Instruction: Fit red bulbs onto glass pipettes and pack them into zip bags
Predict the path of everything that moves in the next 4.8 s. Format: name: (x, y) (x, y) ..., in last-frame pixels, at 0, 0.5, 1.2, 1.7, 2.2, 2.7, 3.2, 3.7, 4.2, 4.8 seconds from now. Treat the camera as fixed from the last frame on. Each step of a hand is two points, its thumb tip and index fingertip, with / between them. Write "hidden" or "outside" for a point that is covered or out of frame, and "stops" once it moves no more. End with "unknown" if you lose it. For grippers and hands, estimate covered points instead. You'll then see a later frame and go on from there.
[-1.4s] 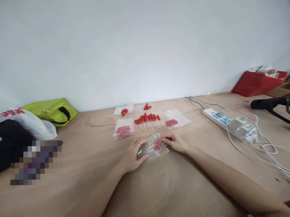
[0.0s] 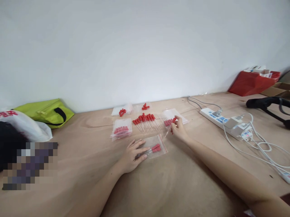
glass pipette with red bulb: (170, 127) (158, 139) (153, 144) (153, 145) hidden hidden hidden hidden hidden hidden
glass pipette with red bulb: hidden hidden hidden (155, 121) (162, 124) (170, 128) (173, 128) (163, 135) (153, 142) (152, 143)
left hand: (145, 155)/(150, 149) (145, 155)/(147, 141) (145, 155)/(147, 141) (145, 155)/(146, 149) (146, 155)/(146, 149) (145, 155)/(147, 149) (145, 156)/(146, 143) (146, 155)/(146, 143) (145, 155)/(147, 143) (145, 155)/(143, 151)
right hand: (170, 124)/(173, 116) (163, 135)/(164, 133) (156, 142)/(157, 143) (162, 128)/(162, 128) unknown

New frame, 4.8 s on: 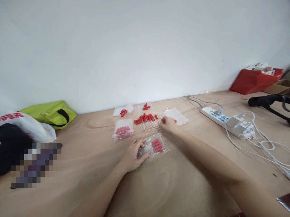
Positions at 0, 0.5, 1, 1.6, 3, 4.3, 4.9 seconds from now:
clear zip bag: (154, 145) (154, 146) (155, 146) (154, 146) (154, 145) (167, 119) (171, 118)
glass pipette with red bulb: (158, 121) (162, 115) (170, 127) (166, 132) (155, 140) hidden hidden
left hand: (147, 155)/(144, 150) (147, 156)/(147, 147) (147, 154)/(147, 146) (147, 155)/(148, 143) stops
right hand: (162, 123)/(161, 123) (162, 119)/(164, 111) (169, 127)/(174, 121) (166, 129)/(171, 128) (157, 137)/(158, 136) (173, 115)/(176, 117) (176, 119)/(181, 122)

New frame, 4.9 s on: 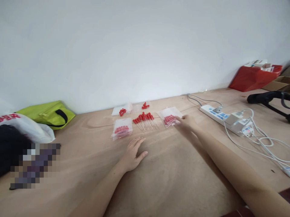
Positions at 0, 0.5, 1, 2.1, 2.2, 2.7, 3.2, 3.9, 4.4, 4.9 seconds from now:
clear zip bag: (183, 118) (182, 118) (168, 111) (150, 147) (150, 148) (150, 148) (149, 148) (150, 147) (148, 146) (150, 141)
glass pipette with red bulb: hidden hidden (154, 120) (154, 120) (156, 121) (165, 125) (166, 131) (160, 135) (152, 147) (152, 142)
left hand: (145, 152)/(146, 140) (145, 152)/(146, 141) (141, 146)/(139, 133) (149, 158)/(150, 147) (149, 157)/(151, 147) (148, 157)/(150, 148) (148, 156)/(150, 147) (148, 156)/(149, 144) (147, 154)/(149, 144) (144, 150)/(147, 144)
right hand: (175, 117)/(180, 121) (185, 118)/(185, 119) (175, 116)/(171, 116) (157, 125)/(154, 121) unknown

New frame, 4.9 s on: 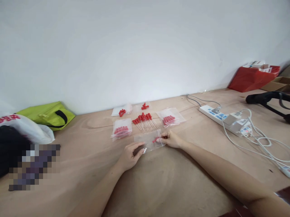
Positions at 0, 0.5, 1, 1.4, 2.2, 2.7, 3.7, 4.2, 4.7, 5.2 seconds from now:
clear zip bag: (149, 141) (150, 145) (151, 145) (152, 145) (151, 145) (151, 144) (153, 146) (153, 144) stops
glass pipette with red bulb: (152, 142) (150, 149) (150, 149) (150, 149) (150, 149) hidden hidden hidden hidden hidden
glass pipette with red bulb: (152, 121) (157, 119) (156, 114) (171, 128) (162, 134) (152, 146) (152, 147) hidden hidden hidden
glass pipette with red bulb: hidden hidden hidden hidden hidden (152, 121) (155, 117) (172, 128) (166, 130) (158, 138)
left hand: (143, 150)/(146, 145) (145, 151)/(144, 152) (147, 156)/(148, 149) (146, 155)/(151, 149) (146, 155)/(149, 141) (146, 155)/(148, 142) (146, 157)/(151, 147) (147, 156)/(151, 147) (147, 156)/(150, 143) (147, 155)/(150, 141)
right hand: (156, 141)/(155, 143) (159, 125)/(158, 125) (158, 119)/(157, 112) (169, 128)/(177, 118) (164, 130)/(166, 129) (157, 143)/(158, 145) (156, 122)/(155, 115) (170, 128)/(176, 119) (168, 126)/(170, 126) (158, 140)/(161, 138)

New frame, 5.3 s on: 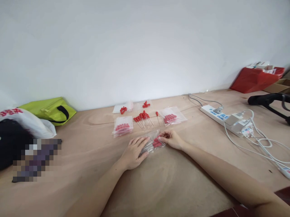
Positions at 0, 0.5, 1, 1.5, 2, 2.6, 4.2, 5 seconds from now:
glass pipette with red bulb: (158, 118) (158, 118) (157, 116) (169, 125) (167, 126) (165, 129) hidden hidden
glass pipette with red bulb: hidden hidden hidden hidden hidden (150, 119) hidden (167, 125)
right hand: (158, 138)/(160, 138) (160, 132)/(160, 136) (158, 119)/(157, 115) (168, 127)/(174, 117) (166, 125)/(173, 122) (165, 127)/(169, 126) unknown

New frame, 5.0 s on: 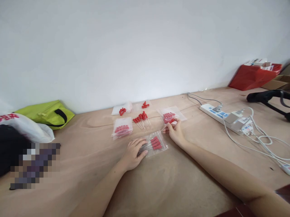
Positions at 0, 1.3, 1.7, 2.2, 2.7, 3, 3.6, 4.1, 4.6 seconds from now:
clear zip bag: (154, 143) (152, 143) (153, 142) (154, 143) (157, 140) (165, 117) (170, 116) stops
clear zip bag: hidden hidden hidden hidden hidden hidden (180, 113) (176, 109) (148, 138)
glass pipette with red bulb: (167, 125) (153, 139) (151, 138) hidden hidden hidden hidden hidden hidden
left hand: (146, 151)/(149, 144) (146, 150)/(147, 138) (146, 150)/(149, 141) (146, 151)/(149, 140) (146, 150)/(147, 138) (146, 150)/(146, 138) (146, 150)/(147, 140) (146, 151)/(148, 143) (130, 137)/(133, 131)
right hand: (167, 123)/(172, 120) (154, 133)/(158, 133) (157, 131)/(157, 134) (155, 139)/(161, 138) (162, 131)/(167, 130) (174, 112)/(178, 114) (183, 113)/(186, 113) (181, 110)/(182, 111) (157, 145)/(154, 148)

